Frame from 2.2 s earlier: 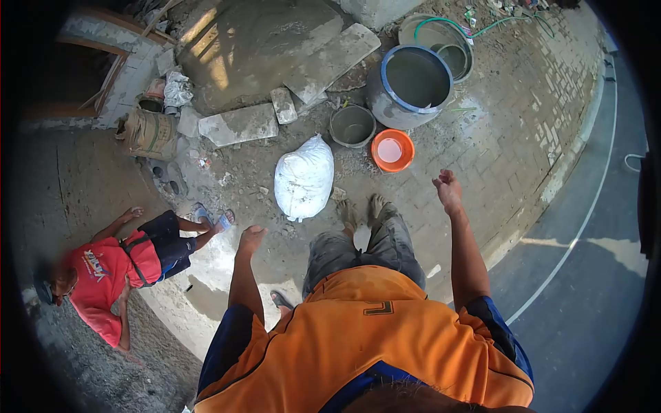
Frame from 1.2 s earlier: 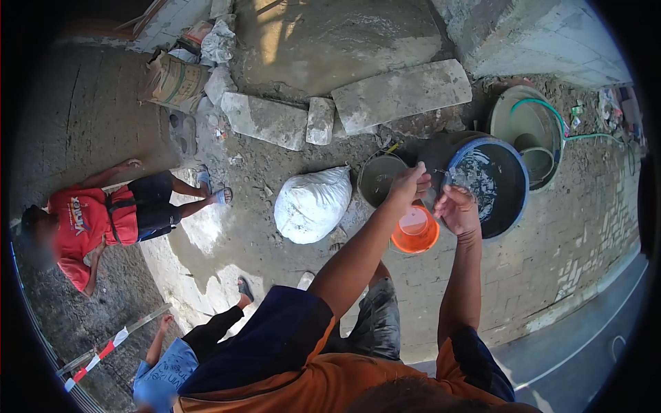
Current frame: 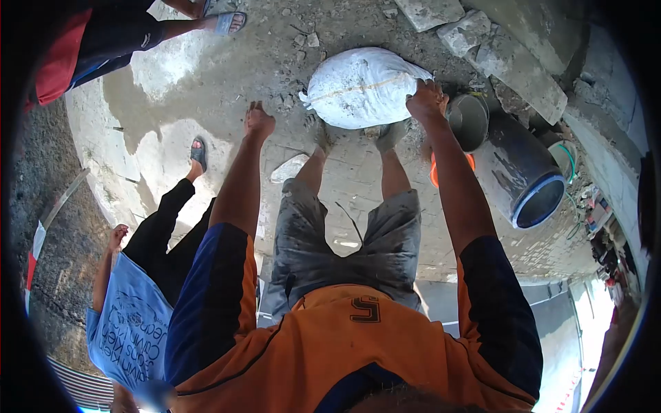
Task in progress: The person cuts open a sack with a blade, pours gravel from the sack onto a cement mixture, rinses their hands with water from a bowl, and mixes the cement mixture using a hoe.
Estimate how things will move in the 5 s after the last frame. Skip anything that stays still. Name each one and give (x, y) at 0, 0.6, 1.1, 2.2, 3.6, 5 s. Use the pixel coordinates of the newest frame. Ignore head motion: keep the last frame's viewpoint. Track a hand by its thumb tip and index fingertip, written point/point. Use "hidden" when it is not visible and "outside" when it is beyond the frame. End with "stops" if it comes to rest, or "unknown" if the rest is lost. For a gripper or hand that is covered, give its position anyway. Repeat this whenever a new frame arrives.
white woven sack: (366, 89) (363, 91) (361, 94) (369, 97) (367, 97) (394, 153)
left hand: (269, 116)/(257, 100) (307, 103)/(303, 96) (311, 106)/(310, 101) (327, 123)/(326, 122) (324, 118)/(322, 113) (377, 238)/(348, 232)
right hand: (415, 98)/(422, 82) (399, 72)/(404, 71) (395, 73)/(396, 72) (413, 79)/(420, 75) (395, 83)/(414, 83) (477, 162)/(473, 168)

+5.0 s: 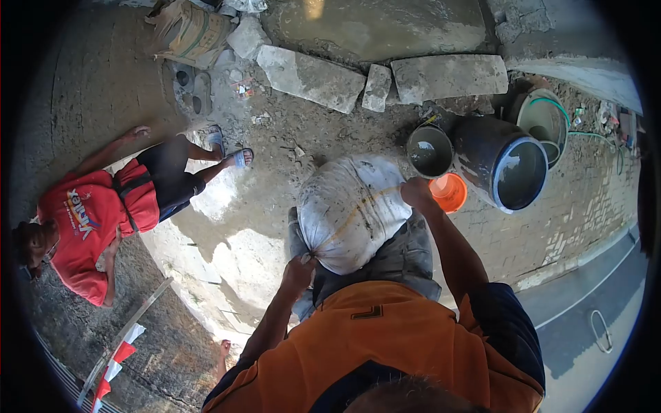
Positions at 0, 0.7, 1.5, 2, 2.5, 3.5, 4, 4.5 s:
white woven sack: (352, 211) (277, 75) (289, 34) (291, 53) (291, 51) (292, 50) (278, 51) (271, 53)
left hand: (314, 261)/(307, 263) (233, 106)/(223, 115) (285, 51)/(277, 54) (287, 46)/(293, 51) (286, 63)/(294, 61) (298, 70)/(308, 58) (310, 58)/(306, 62) (304, 62)/(301, 70)
right hand: (401, 188)/(407, 192) (349, 74)/(360, 76) (295, 50)/(299, 51) (314, 58)/(309, 54) (316, 36)/(329, 38) (319, 61)/(318, 64) (322, 57)/(329, 60) (317, 62)/(318, 63)

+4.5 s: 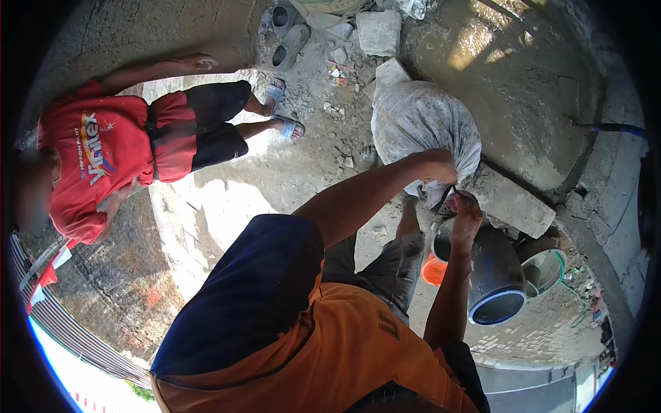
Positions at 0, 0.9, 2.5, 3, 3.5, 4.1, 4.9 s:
white woven sack: (426, 129) (414, 161) (384, 106) (388, 114) (401, 121) (427, 119) (426, 124)
left hand: (449, 181)/(438, 178) (448, 185)/(445, 177) (431, 184)/(448, 166) (427, 192)/(441, 174) (441, 186)/(444, 162) (438, 176)/(437, 167) (438, 180)/(434, 162)
right hand: (458, 193)/(457, 189) (461, 171)/(464, 173) (350, 177)/(354, 175) (348, 169)/(349, 169) (366, 210)/(378, 208) (363, 253)/(362, 254) (368, 295)/(367, 292)

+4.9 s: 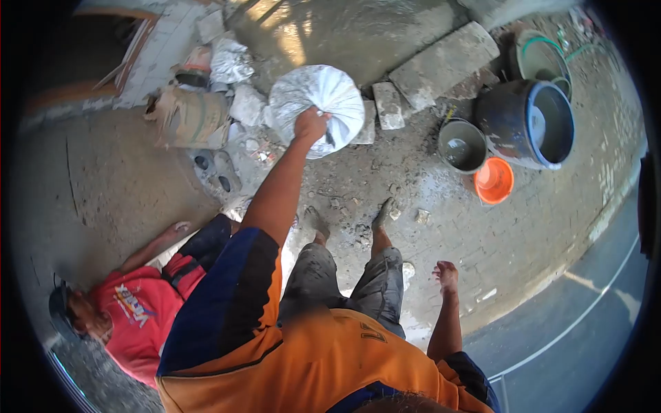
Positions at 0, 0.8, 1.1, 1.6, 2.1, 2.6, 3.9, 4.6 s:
white woven sack: (315, 108) (324, 110) (325, 110) (325, 110) (320, 111) (329, 112) stops
left hand: (330, 114)/(316, 112) (319, 122)/(320, 122) (318, 123)/(321, 124) (326, 122)/(317, 119) (302, 151)/(298, 137) (241, 211)/(241, 213) (227, 158)/(226, 155) (208, 172)/(209, 174)
right hand: (439, 263)/(438, 262) (414, 262)/(418, 260) (417, 268)/(419, 268) (420, 268)/(422, 267) (408, 256)/(413, 253) (285, 216)/(294, 214) (280, 201)/(282, 203) (275, 199)/(278, 200)

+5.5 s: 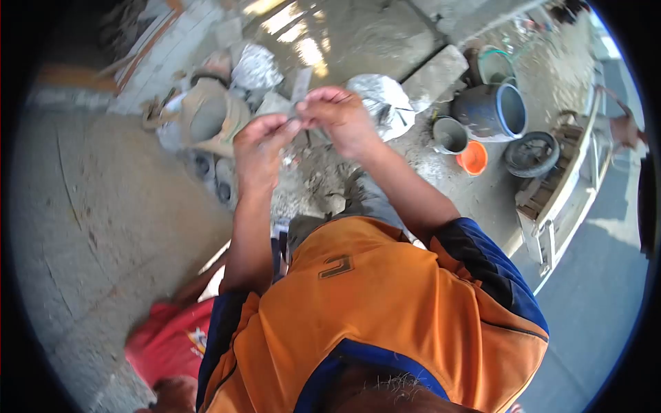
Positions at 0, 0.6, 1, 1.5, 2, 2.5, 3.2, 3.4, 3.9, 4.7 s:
thin metal blade: (301, 90) (372, 140) (367, 160) (370, 155) (403, 154) (509, 155) (491, 167) (483, 156) (465, 126) (421, 100)
left hand: (293, 127)/(286, 121) (365, 177)/(362, 166) (355, 189)/(351, 178) (354, 172)/(348, 170) (407, 160)/(404, 164) (380, 165)/(376, 155) (316, 153)/(296, 139) (321, 155)/(301, 145) (387, 105)/(383, 115) (410, 103)/(407, 103)
right hand: (305, 106)/(303, 105) (369, 156)/(376, 156) (443, 136)/(436, 143) (374, 165)/(378, 166) (411, 148)/(410, 155) (507, 160)/(500, 160) (492, 173)/(483, 173) (484, 164)/(477, 165) (465, 132)/(465, 136) (427, 107)/(426, 109)

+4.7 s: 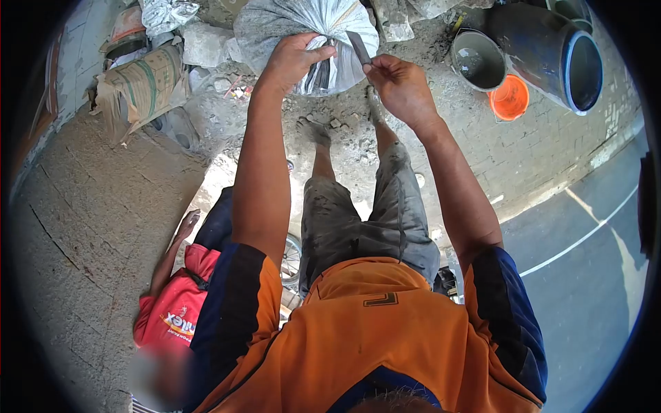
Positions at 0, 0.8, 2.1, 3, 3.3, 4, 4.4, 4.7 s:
thin metal blade: (360, 51) (328, 30) (326, 33) (324, 38) (323, 30) (324, 32) (323, 29) (324, 35)
left hand: (334, 52)/(334, 47) (318, 34)/(327, 43) (325, 55)/(326, 44) stops
right hand: (367, 71)/(368, 71) (333, 47)/(338, 40) (329, 46)/(334, 45) (326, 49)/(329, 51) (325, 40)/(328, 44) (324, 44)/(330, 47) (325, 42)/(329, 43) (328, 49)/(330, 50)

